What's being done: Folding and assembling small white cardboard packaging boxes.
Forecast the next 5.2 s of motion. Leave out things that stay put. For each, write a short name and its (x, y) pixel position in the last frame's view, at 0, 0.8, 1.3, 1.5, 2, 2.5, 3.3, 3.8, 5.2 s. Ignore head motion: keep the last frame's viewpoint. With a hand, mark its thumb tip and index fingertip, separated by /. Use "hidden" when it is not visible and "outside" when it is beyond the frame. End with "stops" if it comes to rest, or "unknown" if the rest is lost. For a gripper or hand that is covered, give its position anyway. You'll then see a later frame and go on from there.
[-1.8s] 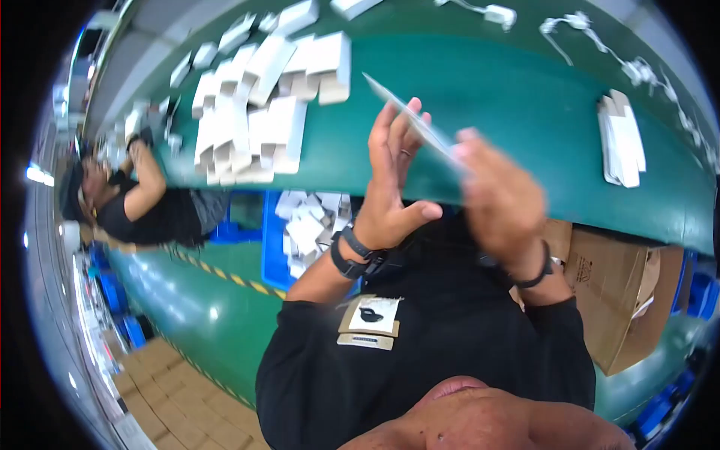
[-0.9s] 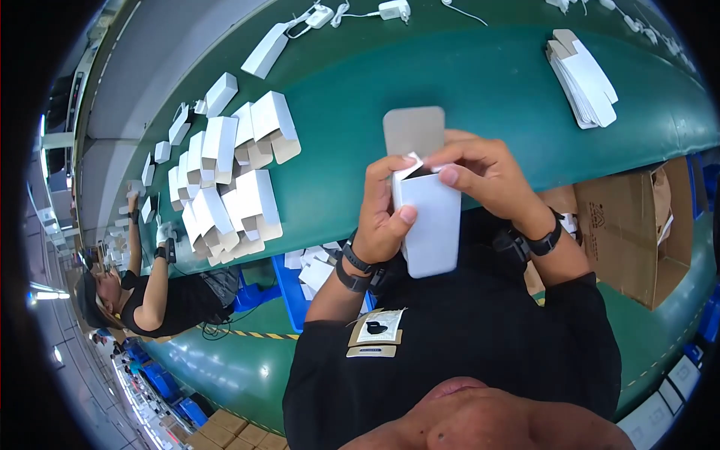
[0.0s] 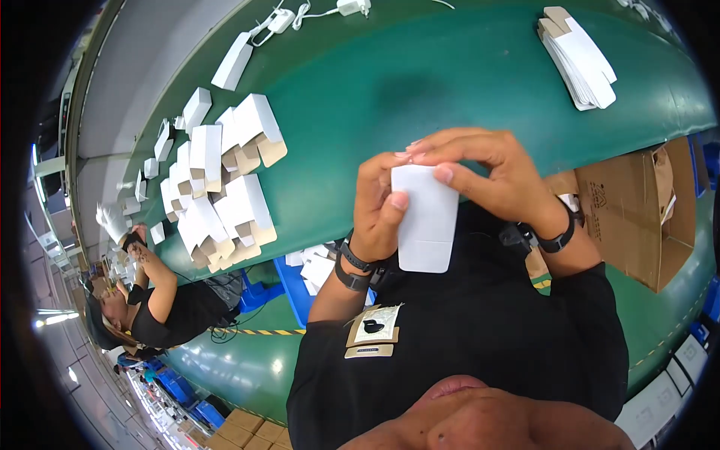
small white cardboard box: (425, 214) (291, 27) stops
small white cardboard box: hidden (616, 46) (486, 214) (445, 230) (447, 237) (424, 303) (438, 119) (290, 1) (290, 1)
small white cardboard box: hidden hidden hidden hidden hidden hidden hidden (579, 54) (452, 180)
left hand: (403, 196)/(394, 150) (317, 36)/(296, 35) (428, 202)/(430, 127) (436, 211)/(422, 129) (440, 200)/(383, 121) (446, 207)/(396, 128) (401, 93)/(389, 78) (308, 29)/(292, 32) (437, 181)/(415, 110)
right hand: (438, 180)/(426, 167) (598, 66)/(598, 60) (464, 154)/(469, 120) (470, 184)/(479, 154) (467, 162)/(458, 126) (464, 187)/(455, 168) (508, 101)/(504, 63) (578, 78)/(590, 57) (478, 152)/(478, 123)

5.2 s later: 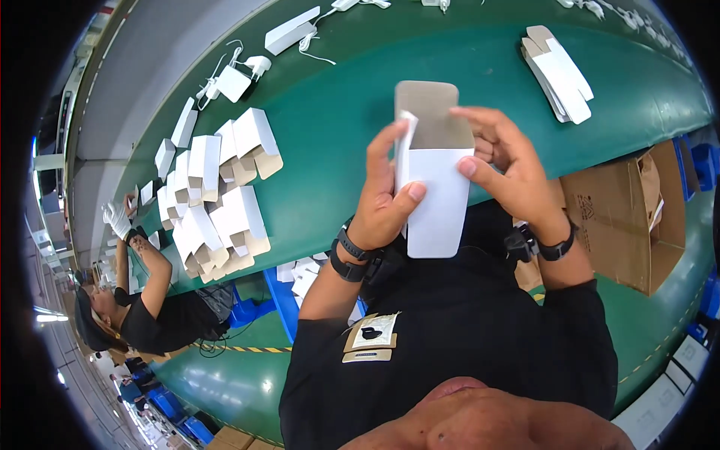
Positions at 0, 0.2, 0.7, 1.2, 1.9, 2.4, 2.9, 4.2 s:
small white cardboard box: (435, 186) (440, 204) (435, 209) (417, 242) hidden hidden hidden hidden
small white cardboard box: hidden hidden hidden hidden (573, 62) (552, 63) (562, 70) (436, 205)
left hand: (421, 186)/(402, 123) (427, 190)/(410, 136) (425, 206)/(391, 137) (406, 221)/(405, 180) (305, 318)/(306, 320) (315, 260)/(315, 254) (473, 184)/(472, 147) (426, 194)/(401, 143)
right hand: (458, 158)/(459, 132) (457, 177)/(451, 151) (451, 163)/(439, 158) (440, 201)/(423, 191) (566, 67)/(574, 46) (545, 90)/(554, 82) (547, 96)/(545, 89) (451, 184)/(441, 156)

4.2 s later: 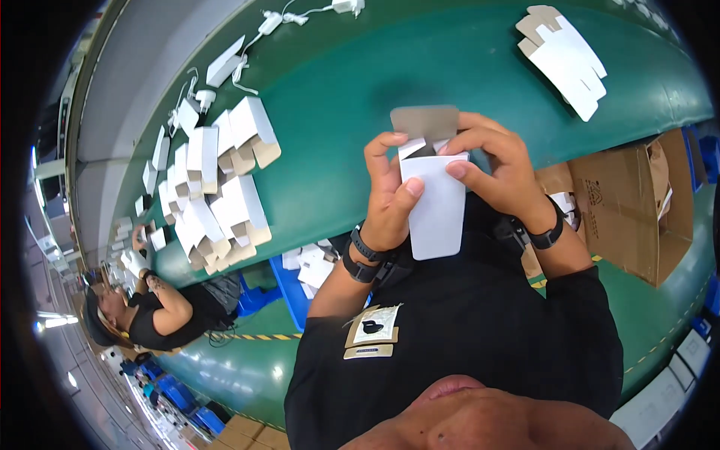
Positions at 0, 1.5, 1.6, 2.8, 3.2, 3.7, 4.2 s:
small white cardboard box: (433, 196) (441, 180) (437, 176) (201, 101) stops
small white cardboard box: hidden hidden hidden (421, 181) (410, 180) (423, 203) (432, 200)
left hand: (424, 183)/(397, 129) (430, 153)/(418, 122) (416, 140)/(403, 112) (426, 206)/(424, 123) (403, 185)/(373, 122) (412, 194)/(368, 132) (417, 190)/(400, 137)
right hand: (451, 172)/(439, 142) (470, 161)/(453, 137) (479, 144)/(466, 116) (476, 161)/(457, 121) (432, 154)/(426, 116) (437, 164)/(429, 154) (450, 164)/(434, 148)

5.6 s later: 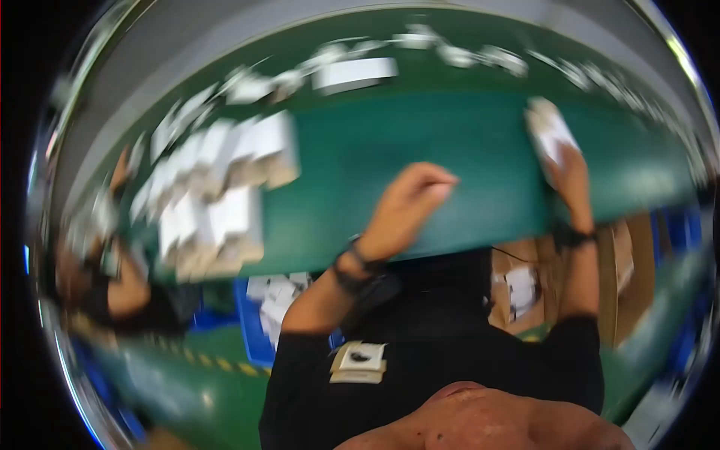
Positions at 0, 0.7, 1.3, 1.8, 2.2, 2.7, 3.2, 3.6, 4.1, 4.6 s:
small white cardboard box: (551, 133) (443, 188) (448, 214) (458, 243) (460, 238) (346, 271) hidden hidden hidden hidden
small white cardboard box: hidden hidden hidden hidden hidden hidden (554, 137) (461, 183) (470, 229) (475, 233)
left hand: (444, 191)/(451, 183) (450, 231)/(444, 172) (456, 232)/(417, 163) (453, 226)/(428, 179) (459, 244)/(438, 190) (327, 267)/(309, 253) (261, 316)/(259, 317) (421, 266)/(364, 177) (425, 241)/(423, 183) (432, 243)/(420, 204)
right hand: (550, 159)/(560, 146) (471, 229)/(461, 202) (477, 223)/(479, 192) (475, 221)/(472, 201) (474, 214)/(466, 207) (488, 183)/(485, 163) (564, 154)/(568, 143) (465, 217)/(465, 189) (469, 226)/(464, 196) (458, 229)/(447, 219)

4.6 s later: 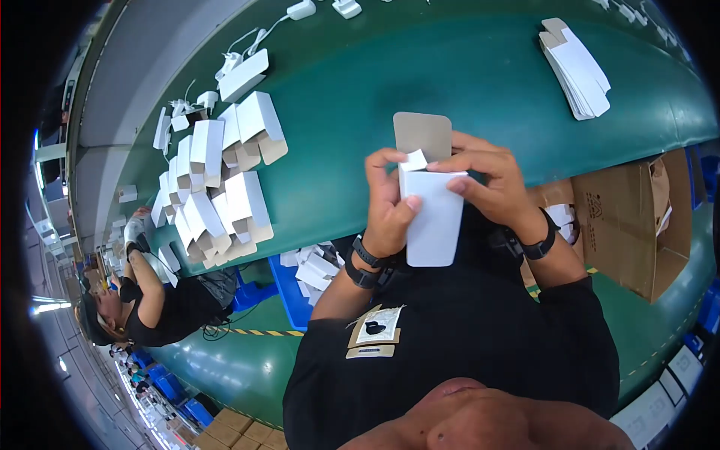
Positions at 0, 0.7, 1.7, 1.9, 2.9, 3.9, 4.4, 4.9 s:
small white cardboard box: (431, 205) (410, 224) (454, 155) (395, 107) (274, 42) stops
small white cardboard box: hidden hidden hidden hidden (418, 93) (454, 191) (449, 198) (443, 200)
left hand: (421, 198)/(405, 153) (406, 191)/(368, 150) (429, 159)/(422, 135) (364, 89)/(358, 78) (456, 149)/(423, 78) (450, 189)/(437, 131) (451, 203)/(400, 130) (440, 180)/(427, 133)
right hand: (449, 180)/(437, 167) (438, 196)/(433, 178) (463, 171)/(451, 145) (523, 96)/(525, 59) (455, 172)/(447, 145) (480, 162)/(471, 145) (471, 168)/(460, 156) (473, 166)/(458, 145)

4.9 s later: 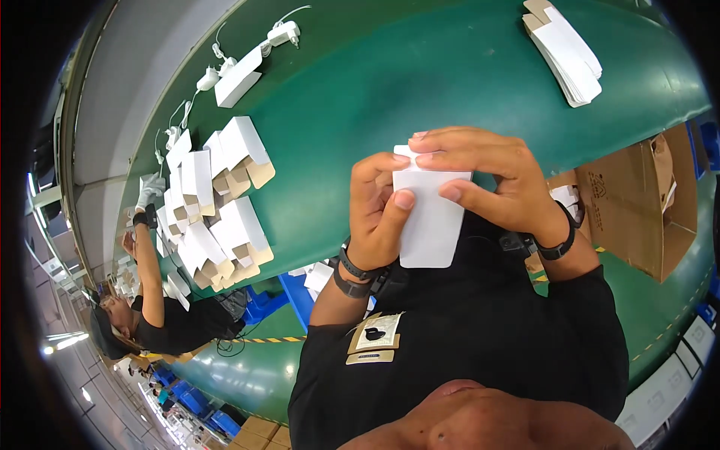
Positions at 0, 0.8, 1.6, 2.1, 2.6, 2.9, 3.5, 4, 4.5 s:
small white cardboard box: (431, 208) (313, 18) stops
small white cardboard box: hidden (563, 47) (405, 117) (421, 196) (419, 225) (417, 230) (349, 279) hidden hidden
small white cardboard box: hidden hidden hidden hidden hidden hidden hidden (562, 33) (491, 37)
left hand: (415, 202)/(397, 153) (318, 40)/(313, 40) (445, 176)/(409, 87) (421, 224)/(384, 132) (408, 212)/(376, 157) (416, 229)/(358, 162) (334, 277)/(319, 258) (303, 309)/(295, 315) (298, 286)/(275, 261)
right hand: (448, 183)/(429, 163) (567, 81)/(575, 56) (463, 182)/(454, 160) (451, 183)/(439, 139) (432, 193)/(425, 161) (431, 190)/(419, 180) (383, 229)/(362, 209) (571, 52)/(577, 32) (529, 64)/(531, 47)

